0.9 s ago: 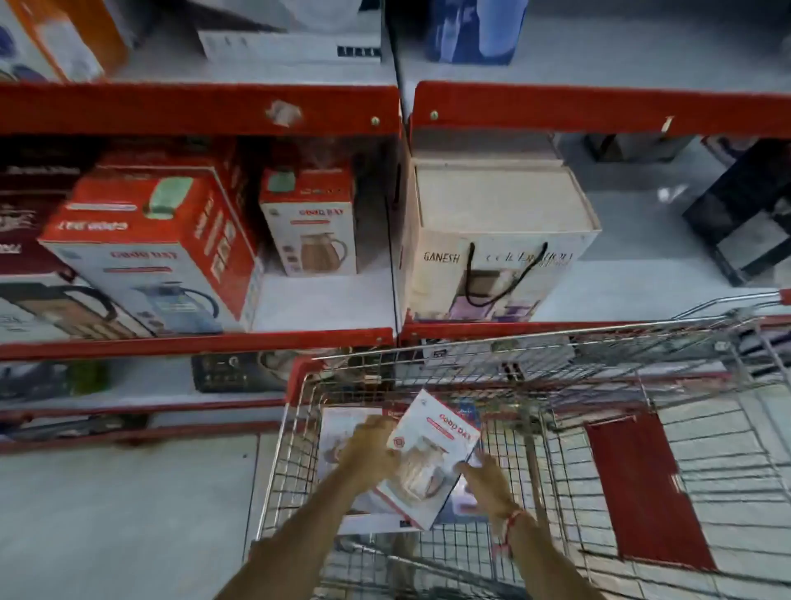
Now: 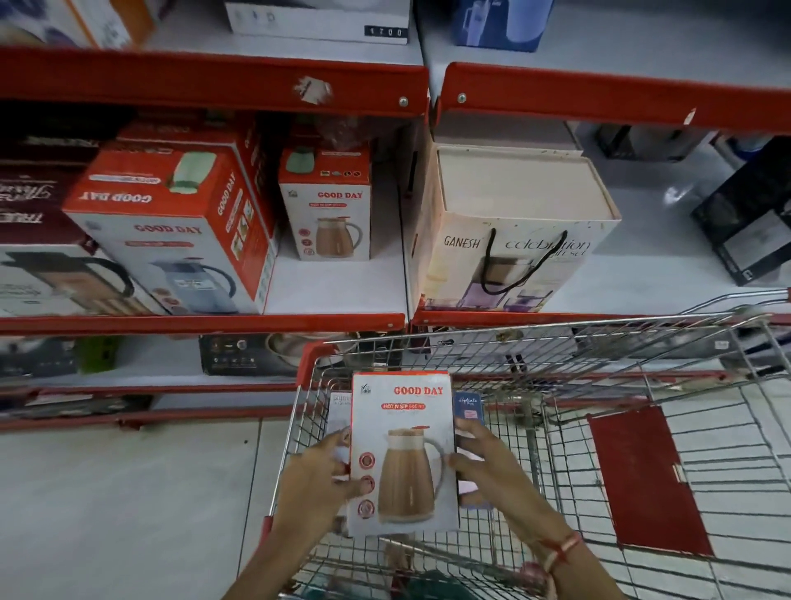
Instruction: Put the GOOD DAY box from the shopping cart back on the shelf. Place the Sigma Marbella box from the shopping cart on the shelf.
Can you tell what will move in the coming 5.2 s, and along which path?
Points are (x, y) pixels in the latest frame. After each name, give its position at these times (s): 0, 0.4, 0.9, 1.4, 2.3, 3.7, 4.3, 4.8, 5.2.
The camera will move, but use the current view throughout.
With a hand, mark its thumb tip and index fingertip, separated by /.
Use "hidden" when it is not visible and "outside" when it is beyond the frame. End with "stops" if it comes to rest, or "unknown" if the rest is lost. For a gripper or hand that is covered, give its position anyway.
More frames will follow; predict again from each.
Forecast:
small red and white GOOD DAY jug box: (402, 452) (355, 313) (331, 247) stops
Sigma Marbella casserole box: (339, 421) (339, 421) (339, 421) (339, 421) (380, 432) outside outside outside outside
left hand: (374, 486)/(359, 434) (308, 370)/(290, 344) (306, 291)/(284, 279) (318, 372)/(306, 347) (350, 461)/(335, 458) (195, 159)/(135, 36) outside (226, 31)/outside (374, 278)/(373, 249)
right hand: (444, 456)/(442, 423) (380, 356)/(408, 337) (353, 294)/(378, 279) (399, 383)/(405, 365) (406, 438)/(422, 430) (484, 117)/outside outside (396, 25)/outside (450, 294)/(445, 269)

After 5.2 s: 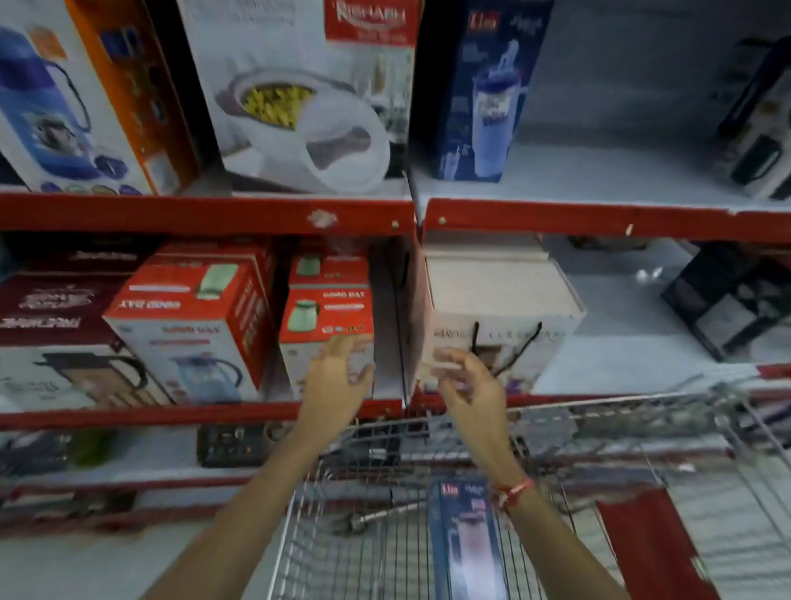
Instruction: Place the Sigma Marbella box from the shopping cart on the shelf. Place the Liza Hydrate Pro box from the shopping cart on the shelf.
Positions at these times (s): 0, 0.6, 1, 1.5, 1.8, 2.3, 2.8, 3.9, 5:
blue Liza Hydrate Pro box with pink tumbler picture: (467, 544) (466, 535) (455, 536) (425, 561) (403, 560) (432, 455) (549, 105) (534, 75) (534, 75)
left hand: (370, 365)/(369, 339) (446, 564)/(432, 538) (451, 579)/(434, 537) (412, 590)/(400, 539) outside/(354, 524) (395, 510)/(368, 431) (482, 189)/(460, 75) (346, 56)/outside (504, 76)/(471, 67)
right hand: (440, 378)/(434, 355) (483, 544)/(504, 531) (459, 540)/(462, 526) (455, 580)/(449, 539) (451, 595)/(451, 539) (476, 496)/(493, 429) (575, 192)/(615, 121) (447, 139)/(458, 82) (531, 133)/(575, 113)

